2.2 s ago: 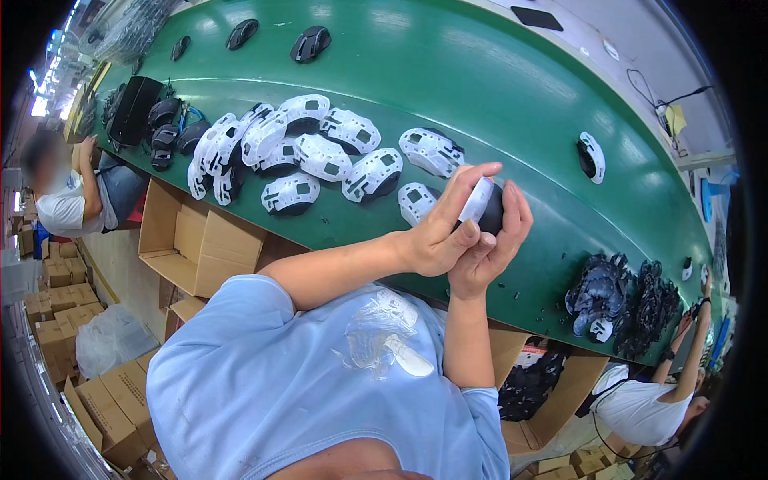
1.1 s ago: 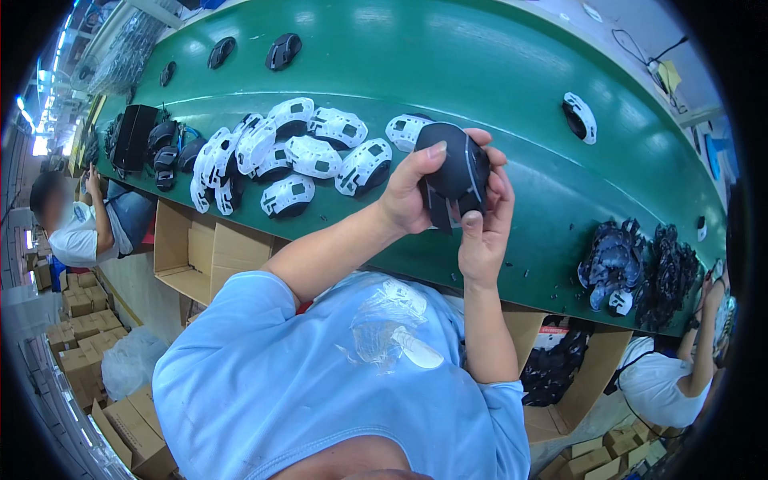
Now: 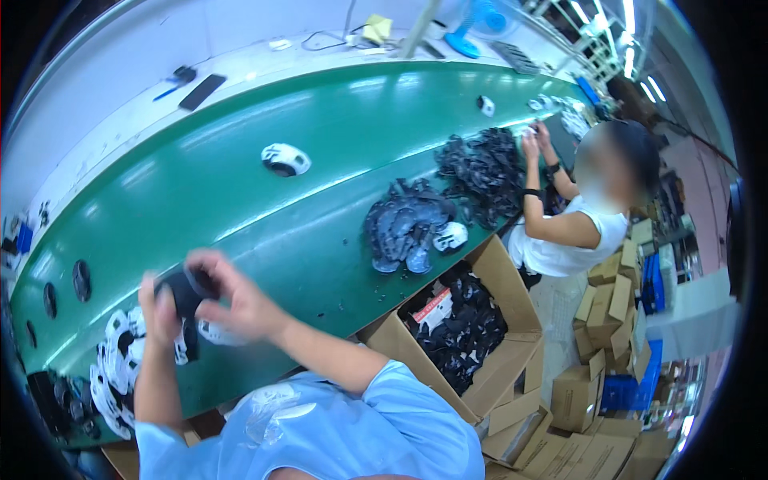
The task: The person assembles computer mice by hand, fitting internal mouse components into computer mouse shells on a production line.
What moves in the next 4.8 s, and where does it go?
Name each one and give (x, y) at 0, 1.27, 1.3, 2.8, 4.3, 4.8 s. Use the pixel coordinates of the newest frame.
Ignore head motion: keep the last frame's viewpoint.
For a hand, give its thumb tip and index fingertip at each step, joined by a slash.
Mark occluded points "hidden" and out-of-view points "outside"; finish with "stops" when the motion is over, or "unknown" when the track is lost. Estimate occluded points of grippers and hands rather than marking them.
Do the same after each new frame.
black and white mouse shell: (186, 292) (157, 211) stops
white mouse shell frame: (286, 160) (208, 243) (213, 252) (208, 310) (219, 312) (208, 298)
black mouse side panel: hidden hidden hidden (224, 322) (215, 300) (207, 286)
left hand: (167, 289)/(183, 275) (214, 253)/(219, 224) (209, 266)/(220, 234) (195, 309)/(194, 291) (191, 302)/(200, 290) (176, 286)/(182, 275)
right hand: (198, 313)/(192, 262) (435, 311)/(436, 311) (443, 303)/(442, 305) (219, 327)/(210, 301) (213, 299)/(205, 288) (222, 295)/(217, 281)

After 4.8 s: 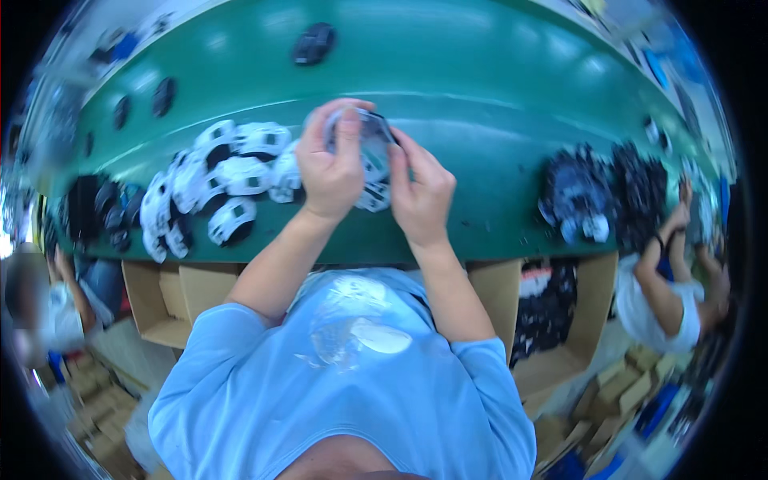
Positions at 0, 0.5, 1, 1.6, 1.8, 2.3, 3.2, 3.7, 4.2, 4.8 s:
white mouse shell frame: (362, 144) (458, 144) (412, 144) (456, 129) (441, 123) stops
black mouse side panel: (384, 127) (479, 144) (437, 129) hidden hidden hidden hidden hidden hidden hidden
black mouse top cover: hidden hidden hidden hidden hidden (490, 133) (447, 167) (432, 196) (425, 182) (430, 229)
left hand: (348, 109)/(359, 102) (458, 116)/(462, 107) (389, 124)/(429, 119) (459, 156)/(458, 109) (471, 155)/(476, 106) (486, 124)/(509, 130) (446, 175)/(423, 179) (419, 160)/(407, 189) (424, 170)/(396, 180) (448, 209)/(428, 239)
right hand: (395, 146)/(396, 129) (471, 165)/(478, 157) (438, 154)/(451, 155) (560, 191)/(570, 185) (558, 200)/(564, 197) (516, 193)/(502, 166) (460, 177)/(465, 175) (482, 197)/(462, 181) (449, 190)/(442, 188) (460, 231)/(453, 206)

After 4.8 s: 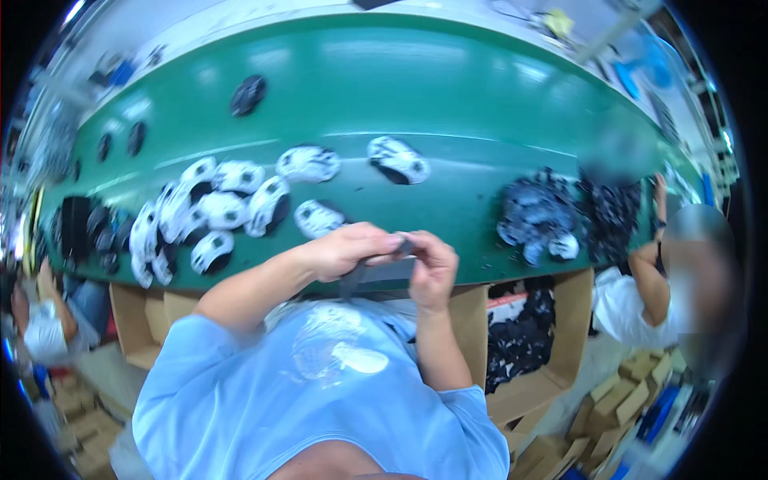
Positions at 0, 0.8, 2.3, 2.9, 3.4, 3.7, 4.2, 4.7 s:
white mouse shell frame: (398, 160) (398, 160) (361, 184) (357, 193) (361, 189) (366, 188) (387, 208) (368, 113)
black mouse top cover: (382, 256) (404, 247) (427, 195) (371, 191) (366, 186) (369, 185) (386, 211) (371, 111)
left hand: (396, 236)/(380, 265) (424, 230)/(408, 248) (352, 194)/(359, 142) (353, 219)/(364, 149) (326, 162)/(375, 141) (337, 159)/(379, 142) (368, 234)/(354, 220) (367, 70)/(363, 108)
right hand: (412, 256)/(402, 233) (398, 258)/(425, 203) (444, 211)/(440, 165) (365, 221)/(377, 187) (386, 223)/(388, 182) (365, 238)/(387, 192) (386, 239)/(397, 188) (429, 170)/(424, 145)

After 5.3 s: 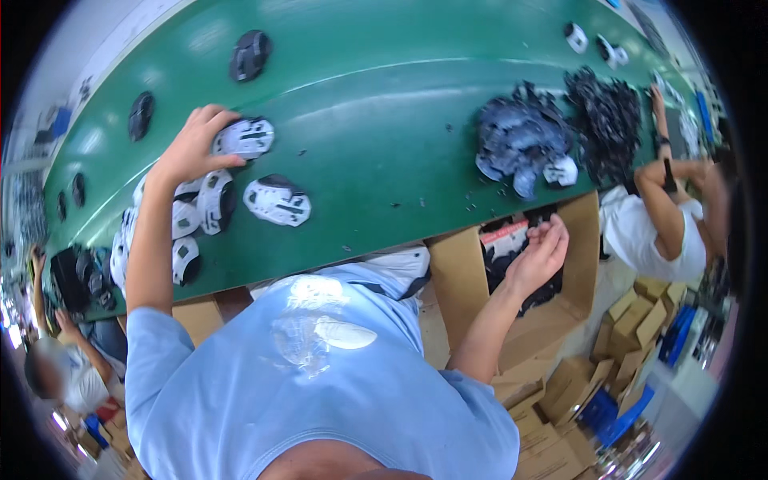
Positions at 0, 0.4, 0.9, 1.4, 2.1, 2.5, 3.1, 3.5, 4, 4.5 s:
white mouse shell frame: (245, 138) (310, 125) (331, 122) (340, 152) (326, 151) (279, 175) (270, 174) (257, 184) (261, 183) (276, 159)
black mouse side panel: hidden hidden hidden hidden (397, 176) (337, 159) (289, 184) (309, 168) (288, 171) (292, 153)
left hand: (238, 160)/(236, 116) (301, 140)/(295, 102) (313, 135)/(311, 99) (316, 163)/(360, 146) (347, 147)/(350, 135) (255, 138)/(308, 127) (215, 164)/(274, 132) (231, 191)/(253, 146) (246, 168)/(248, 139) (254, 147)/(278, 135)
right hand: (556, 227)/(552, 214) (494, 189)/(510, 168) (472, 247)/(482, 238) (533, 238)/(530, 235) (413, 174)/(414, 154) (346, 167)/(357, 138) (289, 196)/(291, 161) (311, 186)/(315, 156) (290, 185)/(290, 159) (292, 158)/(292, 144)

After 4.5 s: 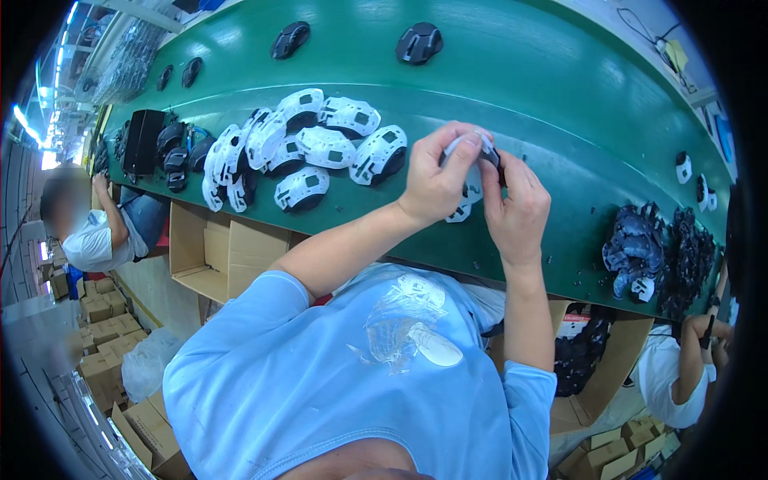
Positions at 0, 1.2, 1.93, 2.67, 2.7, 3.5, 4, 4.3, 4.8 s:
white mouse shell frame: (470, 156) (525, 159) (525, 159) (525, 159) (525, 159) (525, 159) (525, 159) (525, 159) (524, 168)
black mouse top cover: hidden (646, 297) (525, 182) (525, 222) (524, 224) (489, 230) (491, 236) (484, 246) (601, 286)
left hand: (471, 136)/(488, 138) (547, 212)/(563, 185) (513, 191)/(505, 199) (528, 187)/(503, 212) (530, 190)/(504, 215) (508, 204)/(494, 231) (506, 215)/(484, 229) (513, 221)/(515, 231) (516, 185)/(539, 144)
right hand: (486, 164)/(491, 153) (639, 303)/(642, 299) (533, 198)/(532, 180) (561, 208)/(540, 186) (560, 208)/(537, 184) (516, 221)/(509, 207) (575, 248)/(596, 233) (481, 274)/(510, 224) (612, 296)/(605, 261)

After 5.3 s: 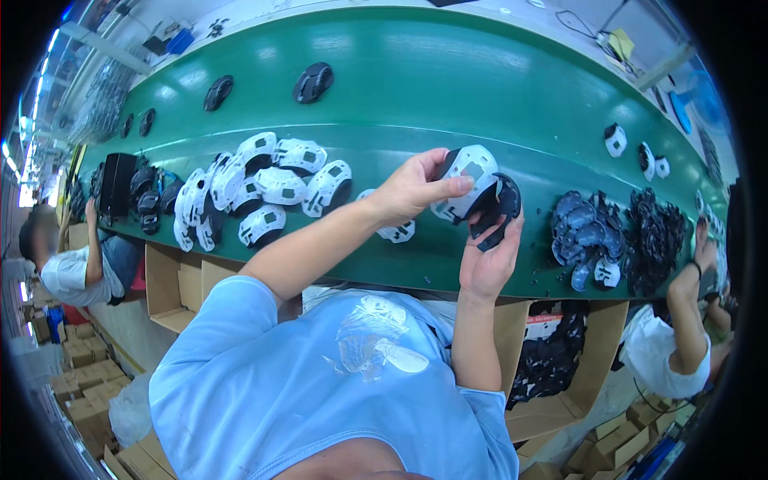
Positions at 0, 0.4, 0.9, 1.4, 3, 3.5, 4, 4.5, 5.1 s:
white mouse shell frame: (464, 182) (440, 176) (419, 179) (400, 168) (379, 162) (391, 101) (401, 77) stops
black mouse top cover: (498, 209) (457, 181) (430, 179) (400, 166) (386, 160) (393, 100) (401, 77) stops
left hand: (472, 191)/(468, 171) (435, 191)/(446, 164) (415, 196)/(419, 133) (387, 138)/(421, 119) (339, 155)/(354, 138) (352, 65)/(373, 84) (374, 45)/(355, 38) (431, 247)/(441, 226) (413, 239)/(418, 222)
right hand: (524, 219)/(507, 186) (455, 205)/(475, 178) (439, 203)/(453, 172) (432, 205)/(455, 170) (678, 333)/(674, 292) unknown

